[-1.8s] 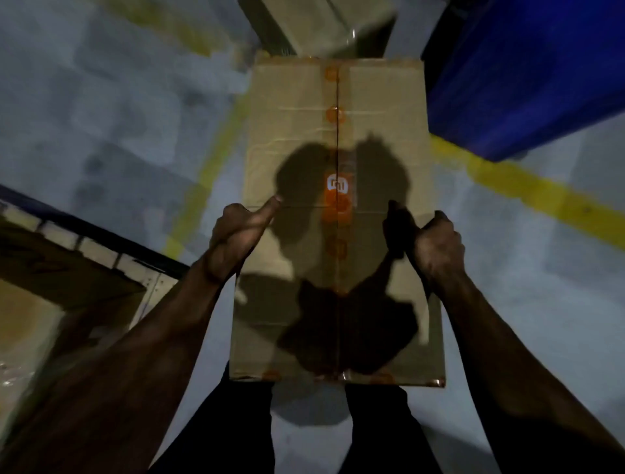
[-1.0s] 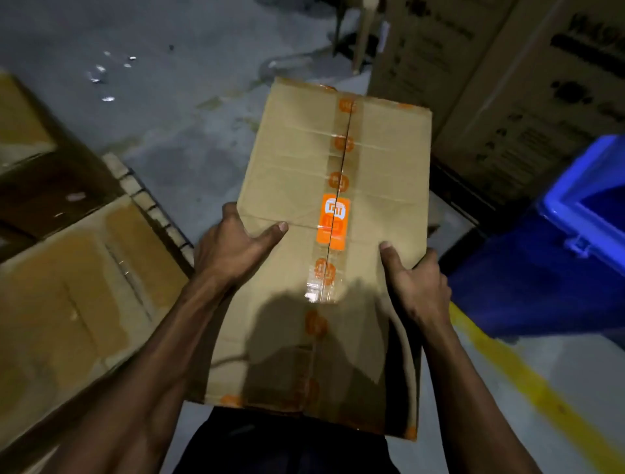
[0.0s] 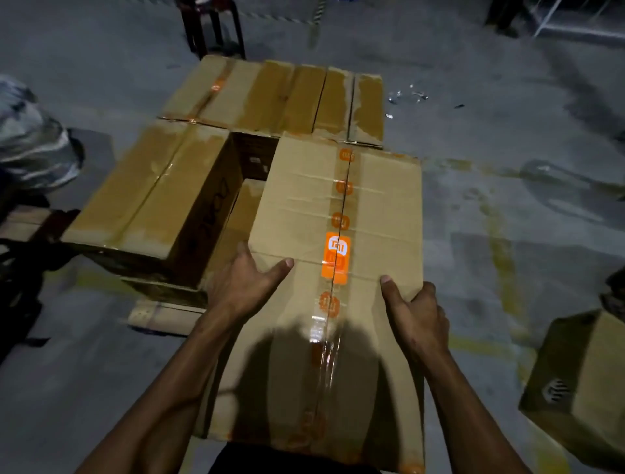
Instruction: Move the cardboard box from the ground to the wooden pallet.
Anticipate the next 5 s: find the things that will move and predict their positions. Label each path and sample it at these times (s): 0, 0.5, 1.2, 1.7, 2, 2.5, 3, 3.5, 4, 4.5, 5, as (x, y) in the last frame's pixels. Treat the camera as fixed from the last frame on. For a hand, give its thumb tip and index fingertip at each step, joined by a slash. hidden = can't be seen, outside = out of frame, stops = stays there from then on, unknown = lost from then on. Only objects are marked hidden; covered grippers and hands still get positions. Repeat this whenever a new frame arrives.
cardboard box with orange logo tape: (330, 288) (268, 246) (240, 205) (239, 198) (240, 186) (238, 185) (230, 187) (231, 190) (232, 185) stops
left hand: (289, 259)/(258, 248) (235, 228)/(208, 224) (222, 204)/(198, 206) (224, 203)/(201, 203) (228, 202)/(210, 188) (223, 219)/(210, 197) (206, 258)/(197, 231) (198, 264)/(197, 232) (188, 252)/(196, 230) (174, 256)/(192, 232) (165, 251)/(190, 237)
right hand: (388, 274)/(414, 283) (320, 237)/(353, 251) (287, 210)/(315, 223) (278, 211)/(303, 222) (275, 197)/(299, 202) (269, 219)/(294, 211) (239, 278)/(274, 246) (259, 272)/(276, 244) stops

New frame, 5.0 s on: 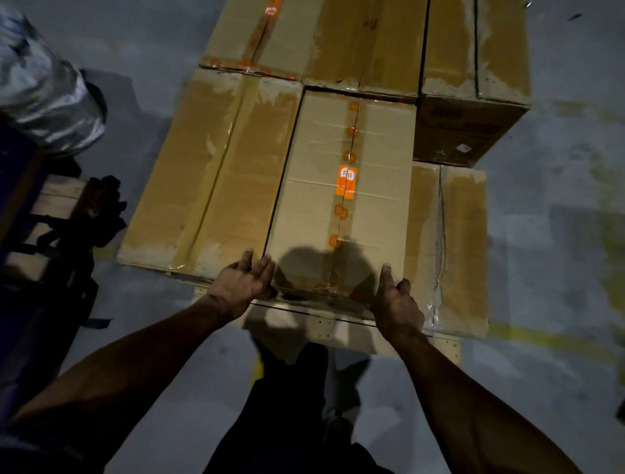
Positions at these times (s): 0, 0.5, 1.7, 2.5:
left hand: (247, 281)/(274, 257) (247, 282)/(274, 255) (582, 390)/(562, 348) outside
right hand: (371, 304)/(390, 264) (372, 305)/(389, 265) outside outside

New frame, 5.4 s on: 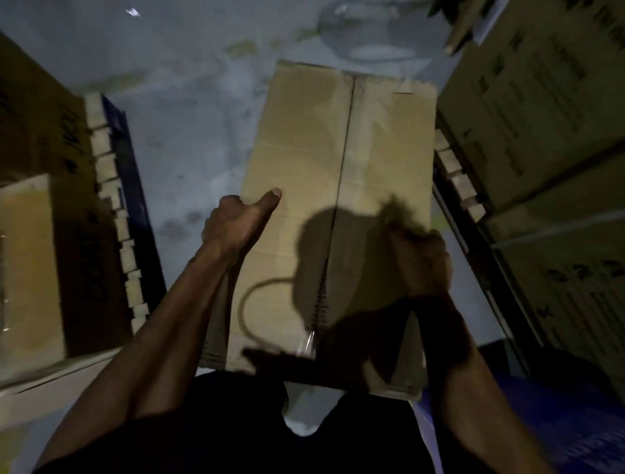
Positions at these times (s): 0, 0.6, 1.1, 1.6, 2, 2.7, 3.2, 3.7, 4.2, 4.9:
plain cardboard box with clear tape: (334, 223) (56, 242) outside outside outside outside outside outside outside outside
left hand: (275, 185)/(246, 205) outside outside outside outside outside outside outside outside outside
right hand: (382, 212)/(404, 233) (126, 166)/(221, 173) outside/(54, 218) outside outside outside outside outside outside outside

